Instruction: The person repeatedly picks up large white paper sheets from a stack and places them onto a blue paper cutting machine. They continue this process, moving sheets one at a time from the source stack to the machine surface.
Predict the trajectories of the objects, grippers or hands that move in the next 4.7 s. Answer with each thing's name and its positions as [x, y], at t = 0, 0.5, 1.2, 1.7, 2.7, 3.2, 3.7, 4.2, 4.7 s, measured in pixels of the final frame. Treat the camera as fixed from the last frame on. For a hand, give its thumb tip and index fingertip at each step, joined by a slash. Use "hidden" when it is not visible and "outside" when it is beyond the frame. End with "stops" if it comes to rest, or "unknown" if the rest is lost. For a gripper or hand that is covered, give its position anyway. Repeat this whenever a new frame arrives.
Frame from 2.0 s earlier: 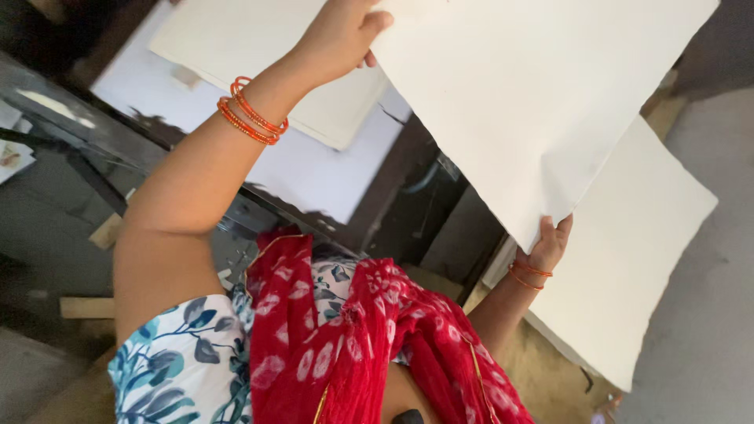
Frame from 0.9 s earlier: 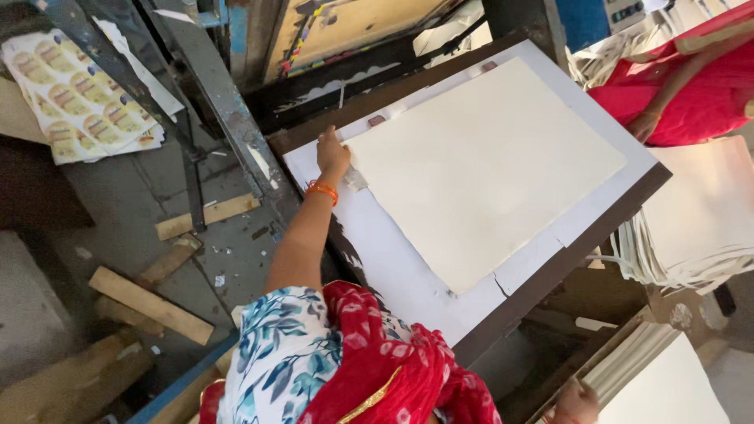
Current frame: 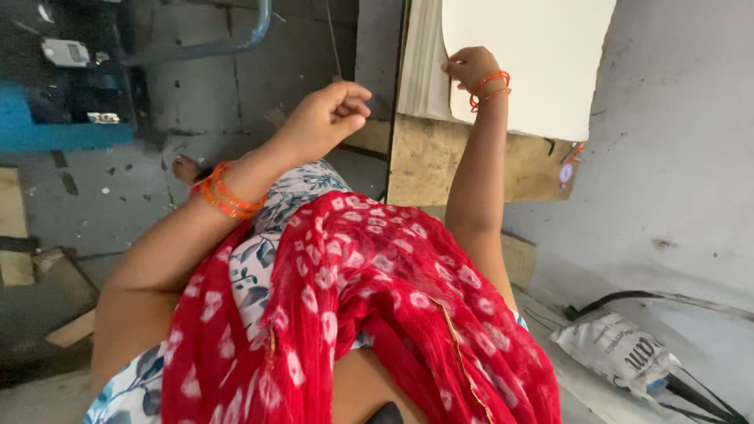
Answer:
large white paper sheet: [530, 57] [541, 62] [546, 49] [543, 19] outside outside hidden hidden hidden
large white paper sheet: hidden hidden hidden hidden [485, 6] [485, 6] [564, 18] [594, 56] [615, 37]
left hand: [362, 114]/[369, 92] [418, 104]/[421, 90] [408, 89]/[409, 80] [418, 97]/[432, 86] outside unknown
right hand: [447, 65]/[451, 67] [437, 61]/[439, 65] [431, 72]/[443, 80] [530, 106]/[543, 101] outside outside [467, 61]/[476, 65] [457, 70]/[465, 72] [508, 74]/[505, 69]

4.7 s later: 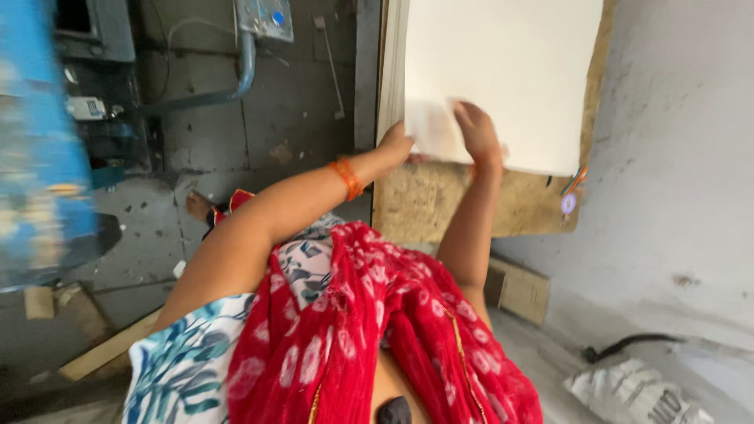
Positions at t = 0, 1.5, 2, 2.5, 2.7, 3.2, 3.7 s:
large white paper sheet: [497, 71] outside hidden hidden hidden hidden outside
large white paper sheet: hidden [415, 16] outside [496, 68] [490, 78] [501, 83] [444, 30]
left hand: [408, 141]/[418, 128] outside unknown
right hand: [456, 109]/[457, 104] [174, 12]/outside [436, 81]/[469, 81] [419, 92]/[434, 88] [406, 100]/[425, 91] [397, 102]/[423, 91] [477, 178]/[488, 165]

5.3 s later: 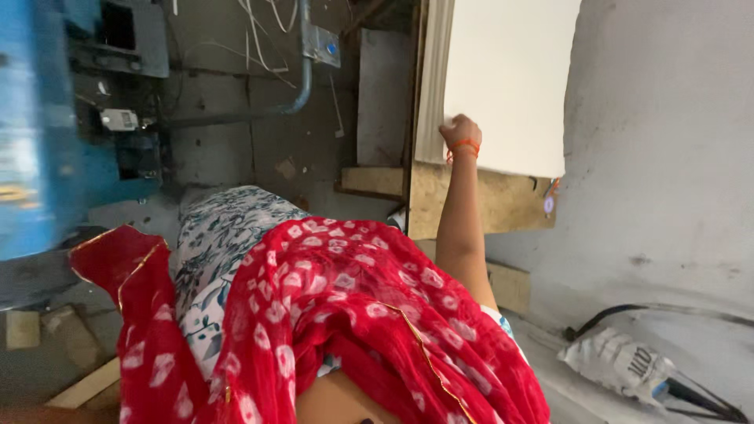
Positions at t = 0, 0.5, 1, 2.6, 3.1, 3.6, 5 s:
large white paper sheet: [510, 77] [502, 109] [505, 106] outside outside stops
large white paper sheet: hidden hidden hidden [478, 47] [528, 51] [513, 101] [482, 53]
right hand: [439, 122]/[453, 118] [429, 125]/[439, 125] [442, 124]/[445, 121] [292, 95]/[285, 69] [446, 114]/[471, 111] [440, 116]/[448, 119] [491, 181]/[495, 163]

